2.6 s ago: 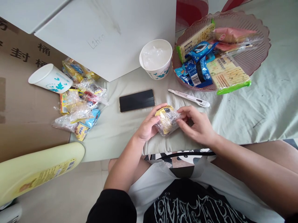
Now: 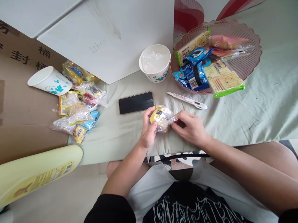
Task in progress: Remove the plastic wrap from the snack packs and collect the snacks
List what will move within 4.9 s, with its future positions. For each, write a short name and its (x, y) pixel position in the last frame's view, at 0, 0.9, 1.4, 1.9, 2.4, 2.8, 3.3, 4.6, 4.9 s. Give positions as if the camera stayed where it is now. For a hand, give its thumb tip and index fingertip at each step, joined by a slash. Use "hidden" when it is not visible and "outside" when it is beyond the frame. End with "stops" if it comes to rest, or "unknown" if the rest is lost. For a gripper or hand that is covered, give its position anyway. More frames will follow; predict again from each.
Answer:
clear plastic wrap sheet: (164, 121) (165, 121) (162, 122) (164, 123) (159, 123) (155, 124) (162, 134) (166, 122) (165, 123)
yellow cookie pack with black stripe: (160, 116) (157, 119) (155, 124) (156, 128) (162, 121) (160, 121) (173, 119) stops
red-brown cookie pack: hidden (166, 117) (168, 123) (169, 123) (161, 113) (157, 111) (165, 119) (166, 122) (166, 123)
left hand: (154, 122)/(154, 109) (139, 114)/(141, 109) (143, 114)/(145, 116) (145, 117)/(142, 110) (153, 120)/(150, 125) (150, 116)/(144, 124) (148, 120)/(148, 130) (162, 119)/(155, 124) (163, 121)/(155, 124)
right hand: (172, 122)/(173, 123) (180, 121)/(180, 127) (180, 118)/(182, 124) (186, 122)/(179, 107) (172, 131)/(169, 123) (171, 130)/(170, 124) (174, 120)/(168, 111) (174, 118)/(171, 113) (174, 119)/(172, 114)

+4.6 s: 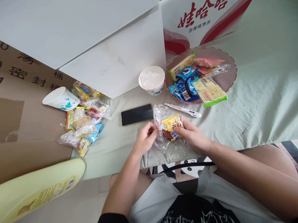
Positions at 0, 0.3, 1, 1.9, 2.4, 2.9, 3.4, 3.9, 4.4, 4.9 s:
clear plastic wrap sheet: (165, 131) (165, 132) (162, 135) (160, 140) (143, 134) (121, 138) (120, 134) (120, 142) (126, 148) (151, 139)
yellow cookie pack with black stripe: (173, 127) (173, 127) (173, 128) (180, 125) (189, 124) (184, 127) (159, 113) (172, 123) (174, 78) (174, 78)
red-brown cookie pack: (166, 131) (166, 132) (165, 131) (166, 121) (177, 90) stops
left hand: (161, 128)/(156, 133) (162, 130)/(156, 134) (162, 130)/(157, 134) (137, 128)/(136, 133) (117, 123)/(119, 130) (90, 127)/(95, 133) (95, 126)/(100, 132) (92, 130)/(99, 136) (98, 128)/(111, 135) (129, 120)/(137, 126)
right hand: (173, 127)/(170, 122) (172, 128)/(170, 123) (172, 128)/(170, 125) (183, 118)/(175, 117) (196, 107)/(172, 113) (185, 129)/(175, 120) (155, 120)/(151, 109) (170, 128)/(157, 124) (166, 129)/(163, 115) (172, 131)/(178, 133)

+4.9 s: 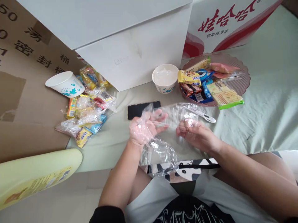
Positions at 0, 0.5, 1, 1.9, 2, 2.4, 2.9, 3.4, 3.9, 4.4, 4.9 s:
clear plastic wrap sheet: (163, 133) (169, 128) (166, 127) (170, 127) (170, 127) (172, 128) (164, 137) (168, 145) stops
left hand: (141, 112)/(148, 120) (151, 112)/(148, 110) (133, 114)/(132, 115) (148, 118)/(143, 109) (148, 118)/(143, 110) (141, 113)/(141, 112) (136, 114)/(136, 117) (149, 119)/(146, 124) (151, 119)/(148, 125) stops
right hand: (187, 127)/(190, 130) (183, 123)/(186, 105) (193, 119)/(198, 122) (190, 118)/(187, 115) (194, 116)/(191, 117) (201, 115)/(196, 115) (190, 129)/(186, 133) (190, 129)/(184, 133) (185, 125)/(184, 130) (185, 126)/(183, 131) (184, 127)/(182, 132)

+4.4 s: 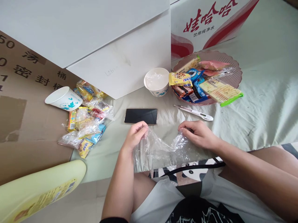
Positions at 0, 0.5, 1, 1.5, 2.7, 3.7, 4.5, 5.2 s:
clear plastic wrap sheet: (164, 150) (164, 150) (164, 153) (168, 160) (165, 133) (163, 132) (165, 133) (163, 127)
left hand: (148, 126)/(146, 132) (149, 126)/(147, 132) (150, 126)/(147, 132) (153, 129)/(148, 134) (153, 125)/(154, 128) (153, 126)/(147, 118) (161, 132)/(160, 125) (155, 127)/(156, 128)
right hand: (181, 129)/(180, 134) (180, 130)/(179, 135) (179, 146)/(171, 137) (181, 150)/(166, 127) (178, 125)/(172, 127) (178, 131)/(171, 127) (177, 132)/(172, 130) (177, 133)/(172, 130)

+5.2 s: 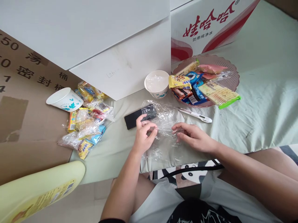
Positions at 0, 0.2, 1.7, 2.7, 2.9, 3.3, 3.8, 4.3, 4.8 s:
clear plastic wrap sheet: (163, 129) (159, 129) (161, 137) (161, 139) (161, 140) (162, 138) (164, 140) (166, 142) (168, 147)
left hand: (155, 128)/(156, 129) (149, 126)/(150, 129) (151, 127)/(152, 130) (157, 130)/(157, 134) (157, 131)/(159, 134) (159, 132)/(160, 134) (150, 130)/(149, 136) (151, 129)/(151, 136) (157, 134)/(155, 137)
right hand: (177, 134)/(172, 132) (177, 134)/(172, 135) (176, 138)/(173, 138) (175, 140)/(172, 143) (175, 140)/(172, 143) (174, 139)/(173, 143) (180, 127)/(178, 131) (179, 127)/(176, 128) (176, 130)/(178, 134)

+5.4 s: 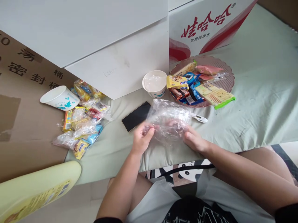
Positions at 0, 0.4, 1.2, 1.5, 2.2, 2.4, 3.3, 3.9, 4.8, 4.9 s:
clear plastic wrap sheet: (169, 121) (165, 135) (161, 135) (160, 132) (165, 133) (169, 136) (170, 142) (168, 140) (163, 135) (163, 137)
left hand: (153, 127)/(152, 128) (158, 131)/(159, 130) (150, 127)/(145, 132) (152, 129)/(146, 121) (153, 128)/(148, 123) (160, 132)/(155, 129) (162, 134)/(162, 134) (162, 132)/(158, 127) (163, 134)/(162, 131) (162, 133)/(160, 133)
right hand: (184, 134)/(169, 127) (169, 136)/(167, 138) (174, 128)/(169, 132) (169, 135)/(169, 122) (175, 137)/(167, 131) (180, 130)/(170, 133) (171, 135)/(171, 141) (173, 147)/(164, 131) (166, 138)/(163, 134) (168, 136)/(165, 135)

